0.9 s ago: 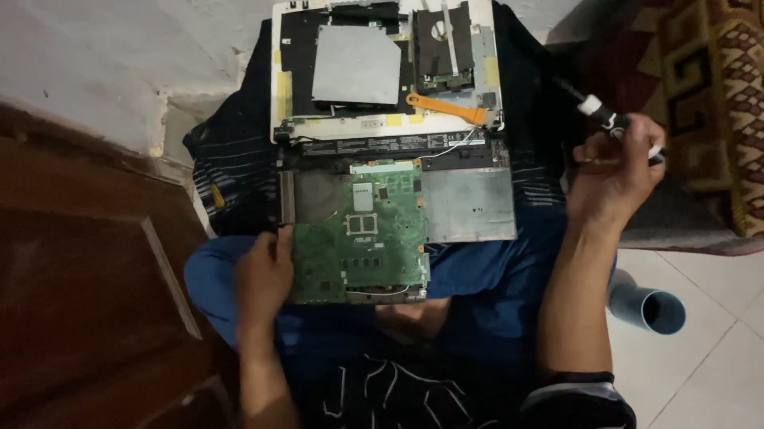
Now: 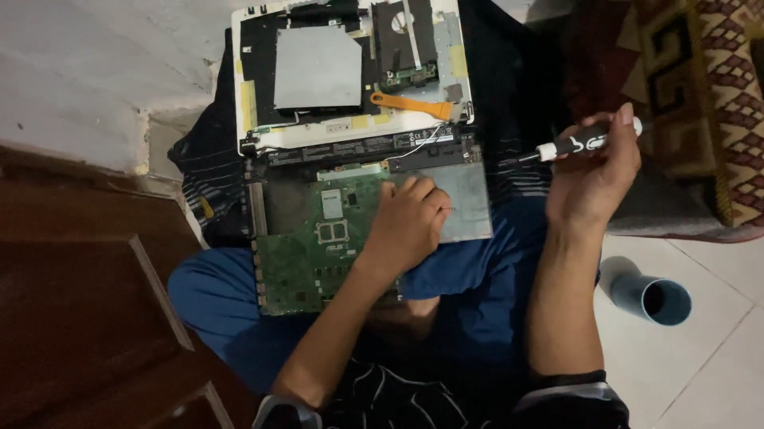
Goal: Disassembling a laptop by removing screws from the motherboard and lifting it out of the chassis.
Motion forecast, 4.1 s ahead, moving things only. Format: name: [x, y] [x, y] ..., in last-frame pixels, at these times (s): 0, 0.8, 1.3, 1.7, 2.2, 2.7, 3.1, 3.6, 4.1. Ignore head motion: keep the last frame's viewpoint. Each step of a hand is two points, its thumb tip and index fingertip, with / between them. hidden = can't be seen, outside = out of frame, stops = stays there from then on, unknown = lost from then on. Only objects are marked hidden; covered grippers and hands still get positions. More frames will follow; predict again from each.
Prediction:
black and white screwdriver: [577, 144] [430, 211] [404, 217] [391, 217] [381, 228] [381, 227] [399, 207] [385, 173] [336, 160]
left hand: [445, 210]/[441, 211] [356, 196]/[343, 187] [340, 199]/[329, 189] [329, 217]/[320, 204] [322, 227]/[313, 215] [320, 234]/[318, 221] [155, 252]/[158, 236] [232, 171]/[225, 157] [328, 201]/[330, 176]
right hand: [623, 114]/[602, 121] [433, 229]/[442, 194] [408, 233]/[412, 209] [402, 221]/[399, 202] [389, 236]/[393, 212] [387, 234]/[391, 214] [410, 211]/[412, 195] [399, 183]/[397, 163] [355, 173]/[332, 152]

